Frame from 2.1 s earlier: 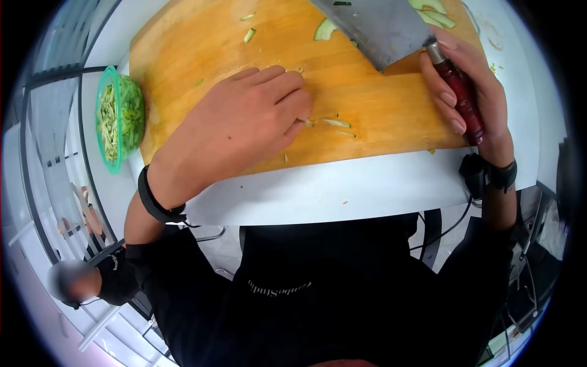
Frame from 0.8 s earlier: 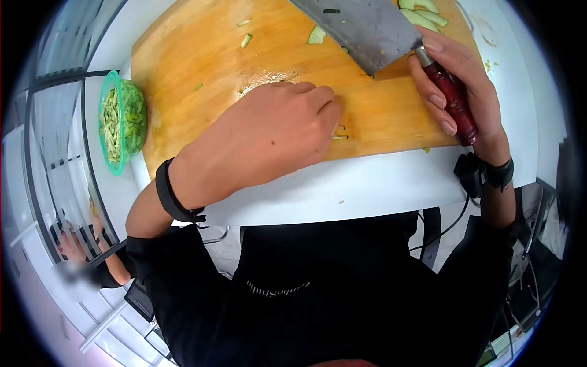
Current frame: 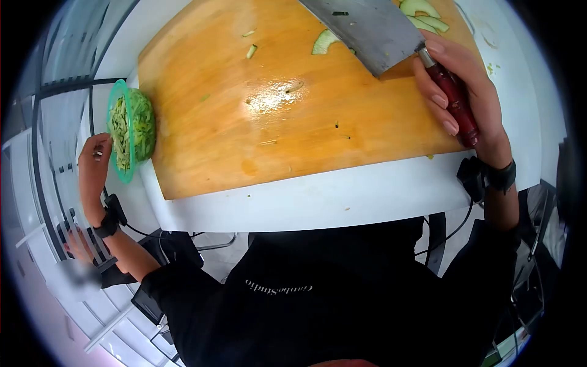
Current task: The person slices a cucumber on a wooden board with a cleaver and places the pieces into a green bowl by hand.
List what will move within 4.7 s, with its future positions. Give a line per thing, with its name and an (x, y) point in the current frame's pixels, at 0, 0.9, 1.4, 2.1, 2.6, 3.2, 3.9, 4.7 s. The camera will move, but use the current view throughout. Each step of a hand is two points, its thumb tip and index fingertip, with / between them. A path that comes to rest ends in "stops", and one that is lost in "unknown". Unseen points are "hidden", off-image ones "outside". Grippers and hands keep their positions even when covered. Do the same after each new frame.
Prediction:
cleaver with red handle: (390, 39) (382, 38) (377, 33) (377, 40) stops
left hand: (107, 140)/(105, 135) (99, 110)/(101, 118) (177, 82)/(171, 63) (244, 52)/(249, 38) (231, 58)/(237, 43) (240, 60)/(245, 46) (103, 131)/(104, 117) (202, 102)/(197, 99)
right hand: (438, 36)/(444, 93) (443, 41)/(393, 27) (438, 40)/(393, 35) (436, 44)/(393, 47) (436, 41)/(393, 35) (436, 43)/(393, 47) (439, 46)/(395, 32) (442, 42)/(395, 29)

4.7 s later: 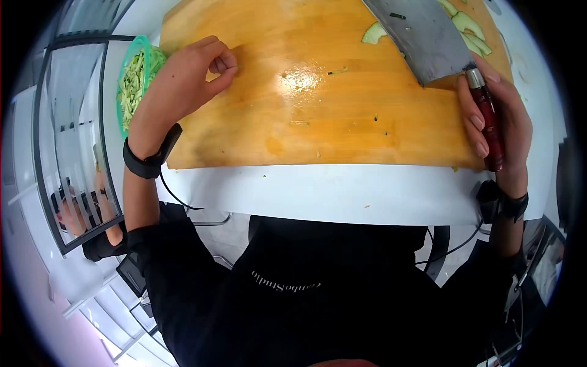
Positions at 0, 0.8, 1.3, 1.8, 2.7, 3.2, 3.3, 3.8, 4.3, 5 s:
green cucumber slivers: hidden hidden (239, 73) (239, 71) (298, 123) (303, 119) (304, 120) (298, 109) (346, 68) (342, 71)
left hand: (233, 70)/(227, 65) (239, 80)/(235, 71) (232, 78)/(227, 71) (229, 78)/(225, 73) (276, 126)/(280, 116) (284, 123)/(289, 115) (287, 123)/(289, 116) (281, 114)/(285, 104) (329, 70)/(330, 61) (326, 73)/(326, 63)

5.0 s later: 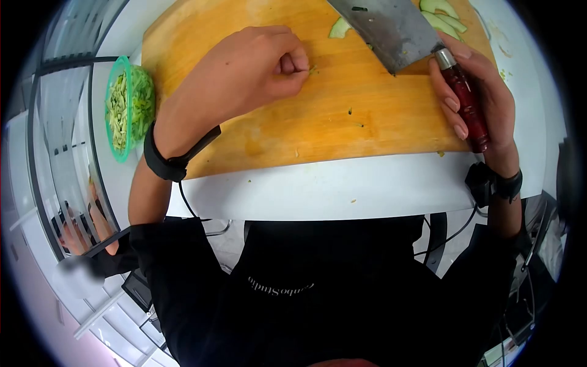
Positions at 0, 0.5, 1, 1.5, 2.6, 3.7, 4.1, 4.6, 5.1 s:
green cucumber slivers: (312, 70) (356, 112) (357, 116) (358, 123) (204, 77) hidden hidden hidden hidden
left hand: (296, 73)/(295, 64) (336, 113)/(338, 101) (340, 119)/(342, 106) (348, 128)/(349, 114) (190, 93)/(188, 80) (279, 156)/(288, 145) (273, 148)/(281, 141) (290, 155)/(297, 146) (273, 141)/(279, 133)

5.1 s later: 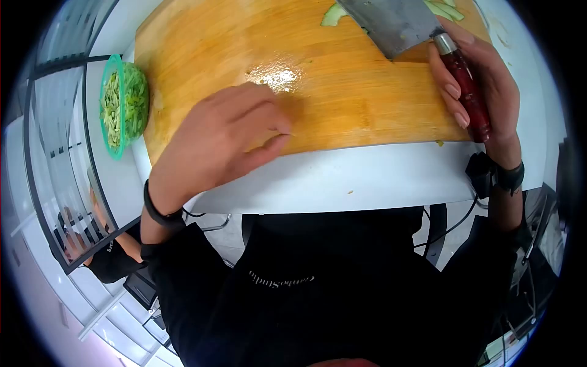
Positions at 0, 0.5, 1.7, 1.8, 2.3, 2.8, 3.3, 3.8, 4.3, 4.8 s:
cleaver with red handle: (405, 23) (422, 10) outside outside outside outside outside outside stops
crescent cucumber slice: (335, 13) (335, 13) (359, 16) (359, 17) (259, 113) (253, 114) stops
left hand: (268, 133)/(273, 125) (100, 124)/(101, 118) (346, 21)/(333, 5) (345, 22)/(332, 6) (267, 119)/(263, 96) (288, 74)/(283, 66) (267, 72)/(267, 62) (281, 73)/(281, 63) (262, 71)/(260, 63) (106, 121)/(104, 117)
right hand: (469, 39)/(415, 16) (483, 31)/(433, 11) (486, 35)/(431, 0) (488, 37)/(432, 4) (488, 31)/(434, 7) (489, 30)/(448, 34) (488, 31)/(431, 8) (481, 33)/(431, 8) (483, 31)/(428, 4) (481, 32)/(428, 9)

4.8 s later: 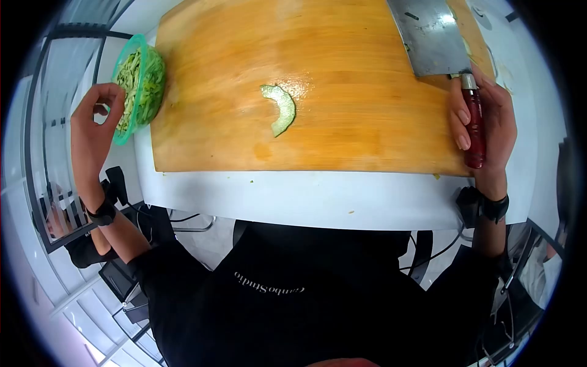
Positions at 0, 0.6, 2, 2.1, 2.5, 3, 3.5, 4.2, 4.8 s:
cleaver with red handle: (437, 42) (438, 41) (439, 45) (439, 45) (436, 43) (417, 37) (359, 80) (350, 70) (310, 36)
crescent cucumber slice: (285, 107) (285, 107) (291, 119) (292, 127) (319, 123) (343, 110) (341, 102) stops
left hand: (119, 98)/(117, 93) (105, 107)/(113, 98) (276, 146)/(282, 105) (277, 145)/(281, 112) (309, 130)/(308, 112) (318, 126)/(322, 97) (320, 164)/(334, 123) (322, 160)/(336, 122) (319, 165)/(328, 130)
right hand: (488, 78)/(446, 52) (491, 82)/(449, 54) (494, 82)/(449, 52) (492, 83)/(449, 53) (492, 83)/(448, 51) (460, 91)/(438, 59) (417, 155)/(396, 117) (394, 138)/(378, 108) (355, 80)/(336, 59)

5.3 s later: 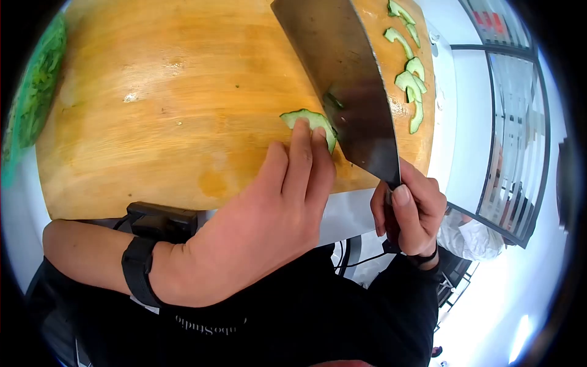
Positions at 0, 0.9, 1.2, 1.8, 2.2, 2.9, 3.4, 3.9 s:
cleaver with red handle: (353, 101) (356, 102) (352, 96) (348, 86) (350, 97) (328, 86) (341, 94) (332, 93)
right hand: (403, 189)/(375, 150) (400, 186)/(378, 146) (402, 182)/(375, 146) (403, 166)/(374, 130) (405, 182)/(377, 145) (383, 168)/(364, 129) (399, 176)/(371, 139) (388, 173)/(363, 138)

